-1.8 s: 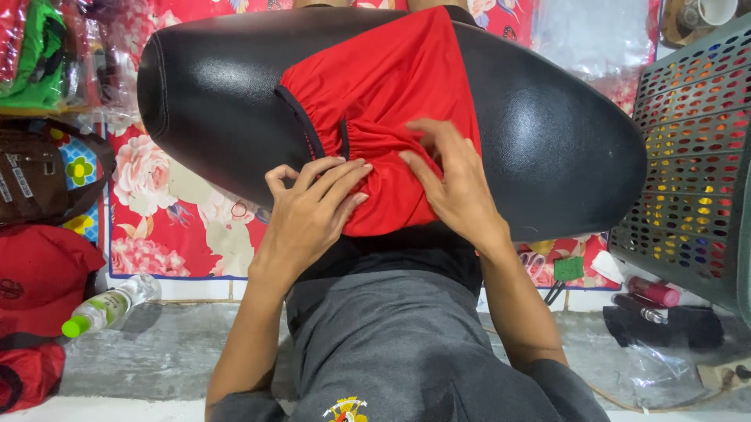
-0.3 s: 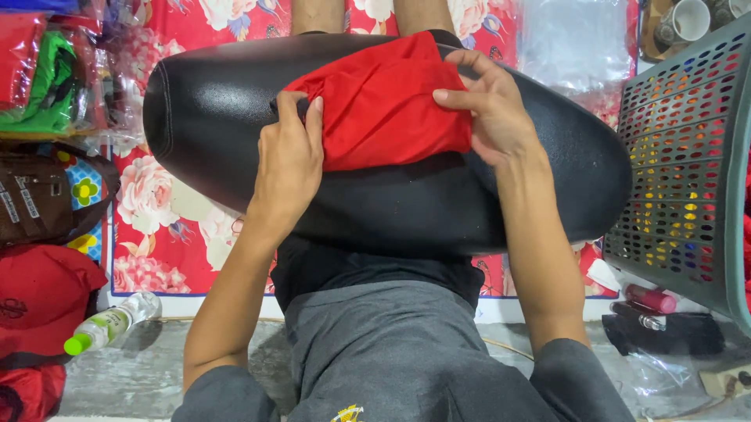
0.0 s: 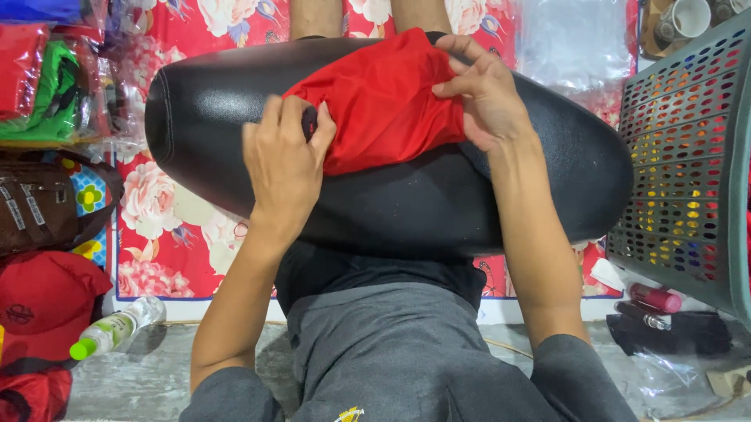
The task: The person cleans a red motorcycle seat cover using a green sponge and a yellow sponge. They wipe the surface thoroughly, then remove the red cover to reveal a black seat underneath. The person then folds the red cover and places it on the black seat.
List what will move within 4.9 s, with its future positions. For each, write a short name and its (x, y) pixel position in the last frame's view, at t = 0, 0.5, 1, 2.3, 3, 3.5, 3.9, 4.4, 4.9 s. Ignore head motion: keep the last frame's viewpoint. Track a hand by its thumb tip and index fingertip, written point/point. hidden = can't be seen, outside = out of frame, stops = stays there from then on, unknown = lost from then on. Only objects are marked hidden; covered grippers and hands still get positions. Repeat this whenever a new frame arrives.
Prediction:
left hand: (322, 108)/(307, 112) (310, 100)/(298, 104) (324, 96)/(305, 98) (348, 141)/(317, 83) (345, 141)/(317, 82) (344, 142)/(316, 85) stops
right hand: (443, 95)/(440, 46) (432, 73)/(435, 38) (425, 58)/(428, 34) (436, 54)/(442, 44) (475, 103)/(477, 88) (425, 32)/(438, 50) (422, 27)/(429, 41) (422, 14)/(433, 11) (370, 125)/(366, 69)

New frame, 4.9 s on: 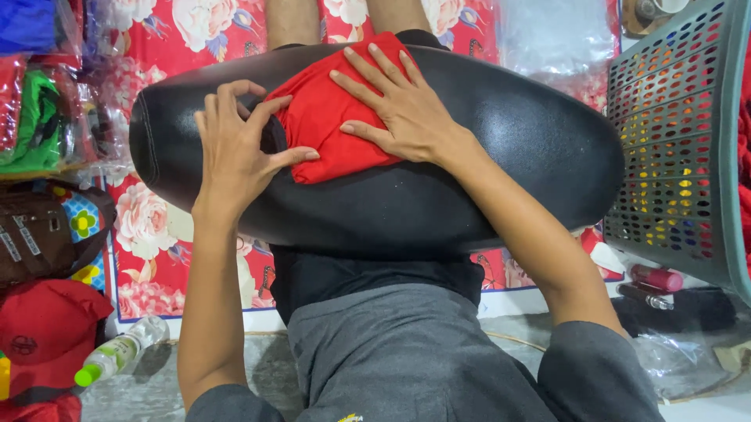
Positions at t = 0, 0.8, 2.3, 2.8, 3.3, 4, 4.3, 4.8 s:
red fabric seat cover: (352, 111) (345, 118) (355, 138) (366, 140) (363, 142) (377, 156) (378, 168) (372, 152)
left hand: (317, 150)/(286, 100) (291, 140)/(242, 121) (391, 195)/(409, 178) (386, 229)/(373, 213) (359, 204)/(341, 185) (331, 167)/(341, 169) (324, 158)/(336, 156) (324, 161)/(330, 147)
right hand: (345, 129)/(337, 74) (358, 131)/(335, 76) (426, 166)/(398, 165) (393, 188)/(402, 173) (385, 193)/(394, 168) (410, 216)/(416, 189) (418, 227)/(421, 193) (433, 202)/(439, 176)

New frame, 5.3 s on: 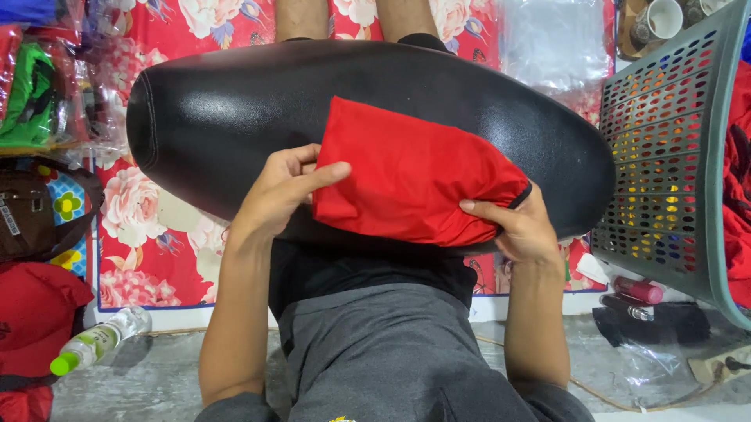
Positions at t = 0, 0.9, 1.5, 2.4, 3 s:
red fabric seat cover: (413, 173) (416, 158) (398, 133) (398, 137) (398, 140)
left hand: (341, 167)/(341, 160) (346, 195)/(349, 138) (332, 171)/(309, 115) (358, 170)/(332, 110) (390, 200)/(389, 90)
right hand: (461, 209)/(474, 170) (462, 172)/(463, 144) (482, 122)/(502, 101) (478, 167)/(493, 135) (409, 181)/(424, 103)

